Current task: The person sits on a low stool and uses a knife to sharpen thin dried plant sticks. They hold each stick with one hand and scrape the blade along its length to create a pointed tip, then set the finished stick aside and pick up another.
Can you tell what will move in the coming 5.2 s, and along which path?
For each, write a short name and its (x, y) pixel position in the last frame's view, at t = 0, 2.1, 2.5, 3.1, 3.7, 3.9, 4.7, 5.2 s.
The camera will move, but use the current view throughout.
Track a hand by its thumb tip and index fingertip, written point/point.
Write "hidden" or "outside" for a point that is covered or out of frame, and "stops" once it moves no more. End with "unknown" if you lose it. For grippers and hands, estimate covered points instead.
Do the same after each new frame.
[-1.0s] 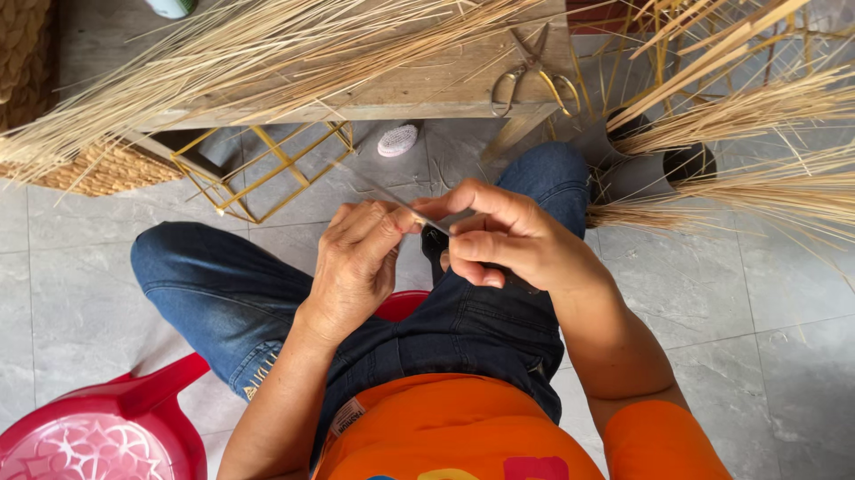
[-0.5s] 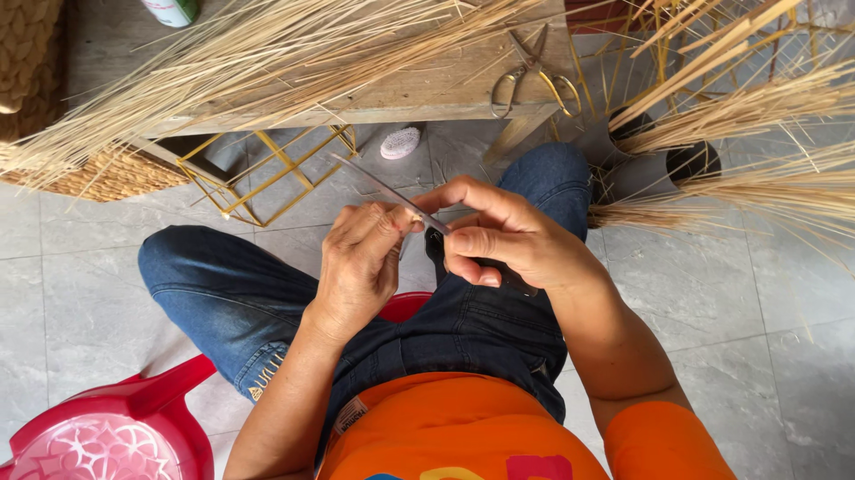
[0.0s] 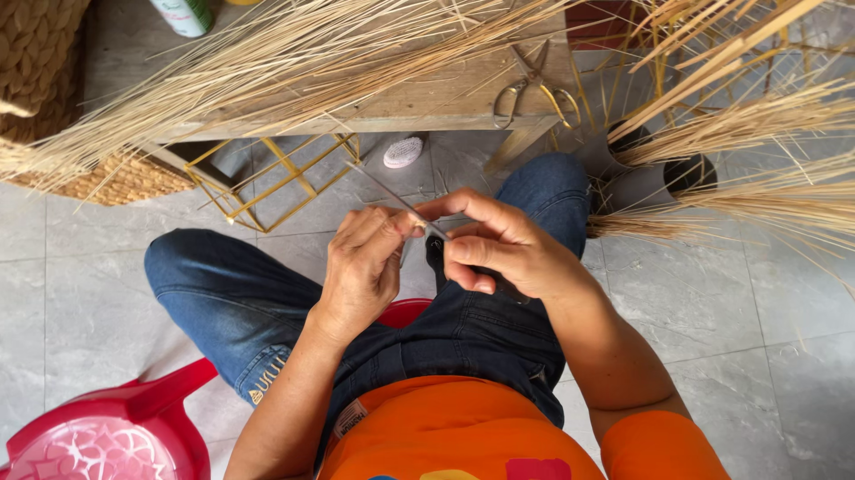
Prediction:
knife with black and red handle: (432, 228) (374, 438) (357, 312) (419, 180) (418, 180) (419, 179) (472, 163) (532, 100)
long thin dried stick: (418, 229) hidden hidden (418, 160) (415, 162) (417, 161) (407, 195) (436, 188)
right hand: (450, 241)/(417, 216) (402, 476)/(357, 418) (402, 364)/(376, 302) (420, 207)/(430, 179) (422, 202)/(430, 175) (413, 209)/(424, 185) (485, 164)/(494, 149) (521, 119)/(532, 98)

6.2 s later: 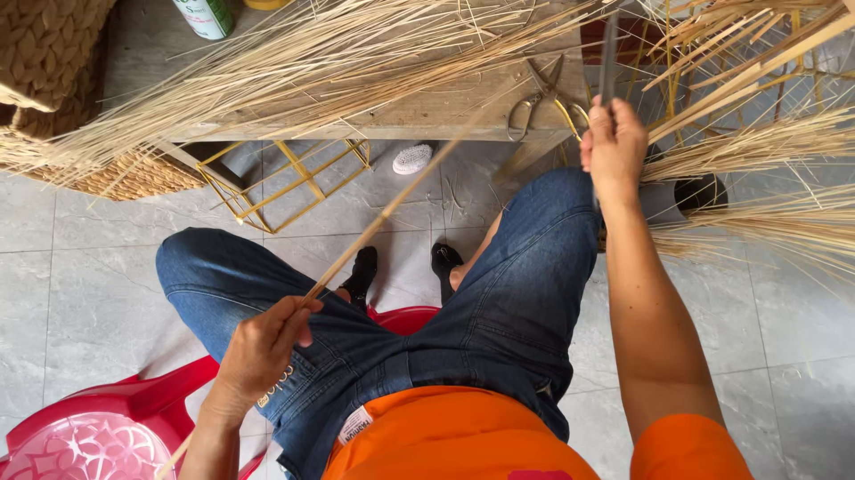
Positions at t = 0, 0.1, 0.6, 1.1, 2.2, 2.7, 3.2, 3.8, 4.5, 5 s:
knife with black and red handle: (605, 104) (587, 122) (449, 222) (524, 159) (437, 235) (506, 234) (653, 255) (504, 240) (475, 258) (464, 269)
long thin dried stick: (361, 243) (362, 237) (411, 220) (245, 162) hidden (316, 242) (440, 244) (459, 251) (439, 231) (445, 231)
thin dried plant sliver: hidden hidden (433, 190) (403, 210) hidden hidden hidden hidden hidden hidden
left hand: (309, 310)/(321, 305) (312, 308)/(327, 299) (372, 284)/(382, 288) (250, 282)/(251, 262) unknown
right hand: (588, 99)/(583, 101) (576, 116)/(572, 114) (429, 219)/(415, 218) (506, 130)/(499, 137) (421, 230)/(404, 222) (496, 231)/(484, 209) (634, 260)/(614, 251) (475, 246)/(464, 244) (491, 272)/(463, 208) (481, 280)/(453, 219)

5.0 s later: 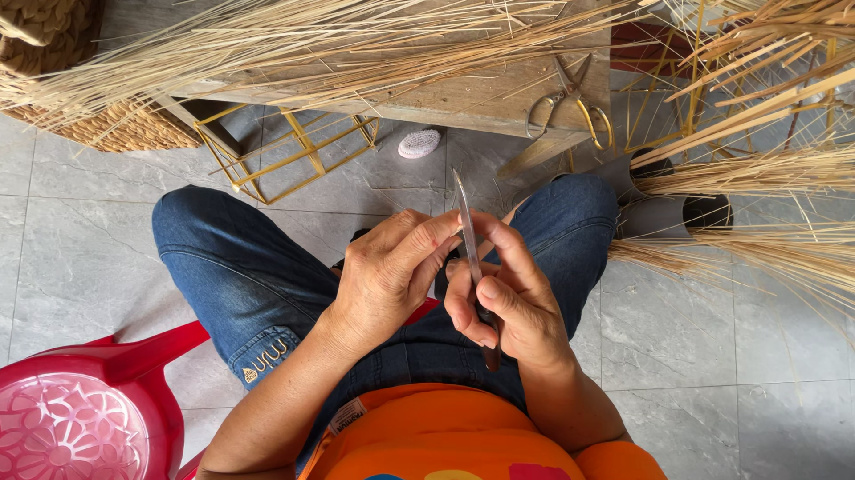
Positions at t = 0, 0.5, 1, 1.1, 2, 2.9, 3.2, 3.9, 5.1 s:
knife with black and red handle: (474, 267) (476, 271) (476, 270) (476, 270) (468, 267) (463, 263) (460, 257) (431, 271) (302, 410)
long thin dried stick: (458, 225) (456, 229) (459, 228) (459, 228) (458, 220) (451, 223) (450, 213) (398, 229) (383, 216)
left hand: (456, 247)/(463, 212) (440, 248)/(461, 218) (453, 247)/(465, 215) (450, 247)/(464, 215) (441, 244)/(460, 209) (441, 231)/(446, 214) (434, 225)/(428, 205) (382, 220)/(370, 219) (230, 448)/(264, 411)
right hand: (491, 281)/(468, 214) (496, 282)/(468, 221) (498, 282)/(465, 219) (498, 282)/(466, 219) (481, 281)/(467, 223) (479, 272)/(458, 211) (476, 263)/(457, 208) (419, 251)/(405, 221) (365, 430)/(318, 403)

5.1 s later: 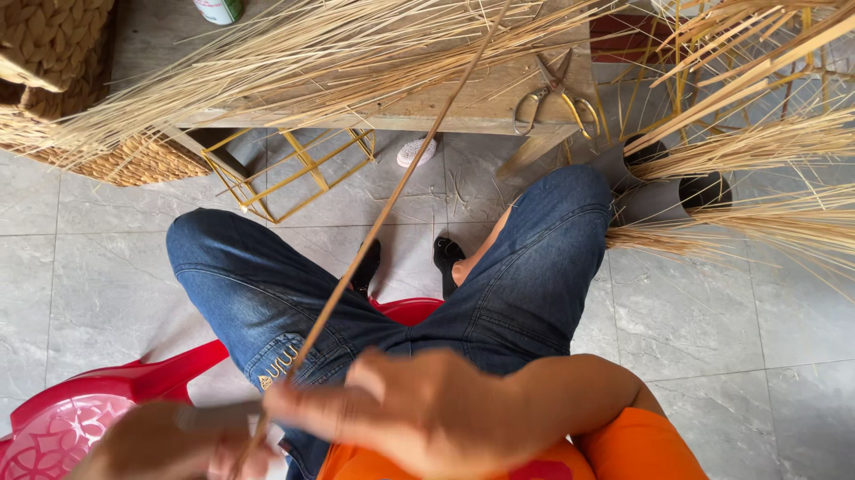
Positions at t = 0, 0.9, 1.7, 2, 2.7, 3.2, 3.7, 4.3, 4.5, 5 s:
knife with black and red handle: (314, 407) (451, 162) (430, 212) (419, 232) (428, 198) (430, 199) (428, 221) (408, 195) (421, 183) (418, 194)
long thin dried stick: (381, 220) (433, 182) (432, 186) (416, 198) (415, 195) (420, 191) (396, 183) (377, 176) (379, 179) (387, 171)
left hand: (249, 448)/(279, 413) (364, 291)/(379, 308) (395, 268)/(414, 270) (393, 261)/(412, 262) (381, 256)/(408, 267) (390, 259)/(411, 276) (370, 252)/(384, 275) (356, 252)/(368, 272) (360, 251)/(372, 272) (363, 244)/(383, 262)
right hand: (376, 423)/(328, 398) (449, 173)/(451, 152) (416, 224)/(416, 177) (407, 247)/(406, 201) (420, 212)/(420, 168) (422, 218)/(422, 174) (413, 218)/(405, 175) (402, 208)/(394, 170) (411, 204)/(408, 168) (414, 209)/(410, 179)

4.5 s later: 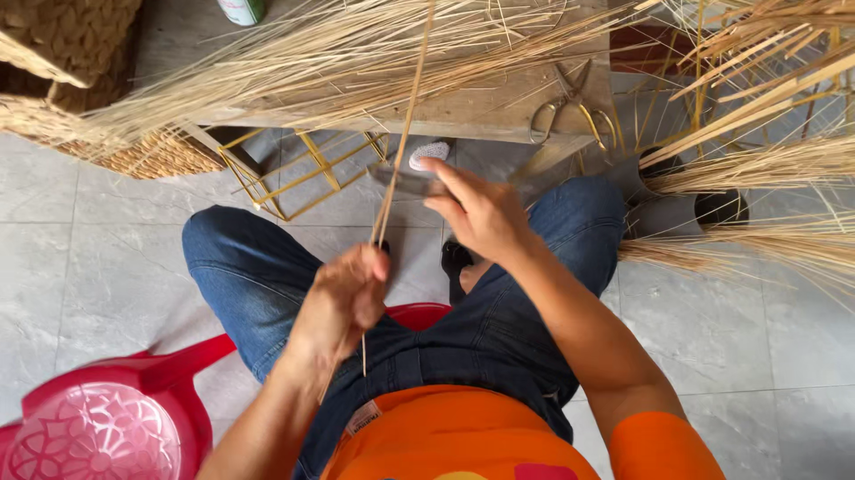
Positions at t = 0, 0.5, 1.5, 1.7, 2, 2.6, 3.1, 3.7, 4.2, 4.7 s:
knife with black and red handle: (434, 189) (430, 200) (523, 114) (509, 131) (557, 117) (518, 130) (629, 85) (467, 206) (461, 230) (634, 144)
long thin dried stick: (393, 184) (401, 177) (437, 207) (440, 191) (477, 174) (460, 188) (402, 184) (437, 203) (430, 207) (295, 172)
thin dried plant sliver: hidden hidden hidden hidden hidden hidden hidden (445, 197) (422, 249) (541, 118)
left hand: (371, 255)/(381, 276) (374, 248)/(393, 267) (391, 273)/(396, 300) (401, 282)/(400, 305) (370, 316)/(375, 341) (444, 242)/(447, 211) (340, 268)/(344, 242) (376, 300)/(388, 282) (387, 298)/(387, 274) (265, 302)/(264, 277)
right hand: (423, 210)/(421, 174) (425, 215)/(422, 184) (493, 129)/(488, 112) (512, 139)/(512, 113) (550, 119)/(565, 85) (506, 138)/(522, 102) (631, 74)/(614, 68) (452, 207)/(445, 203) (448, 220)/(447, 225) (655, 74)/(642, 89)

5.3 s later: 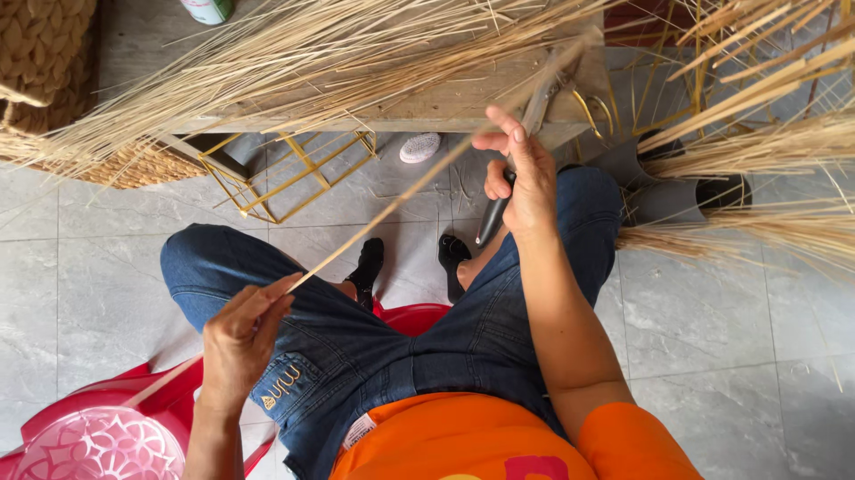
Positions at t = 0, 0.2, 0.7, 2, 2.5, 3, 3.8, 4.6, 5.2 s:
knife with black and red handle: (518, 157) (600, 151) (727, 262) (451, 267) (478, 286) (470, 293) (472, 281) (471, 282) (489, 302)
long thin dried stick: (367, 229) (481, 195) (613, 207) (429, 221) (438, 243) (444, 247) (450, 239) (444, 243) (451, 270)
left hand: (290, 299)/(293, 276) (314, 258)/(320, 238) (434, 239)/(443, 228) (441, 233)/(447, 213) (449, 256)/(452, 226) (452, 261)/(452, 237) (443, 248)/(449, 226) (451, 257)/(454, 248) (456, 284)/(464, 277)
right hand: (523, 128)/(497, 113) (588, 147)/(571, 122) (777, 256)/(743, 212) (447, 233)/(435, 215) (491, 290)/(462, 215) (484, 297)/(455, 235) (482, 285)/(462, 237) (484, 281)/(453, 240) (508, 296)/(467, 271)

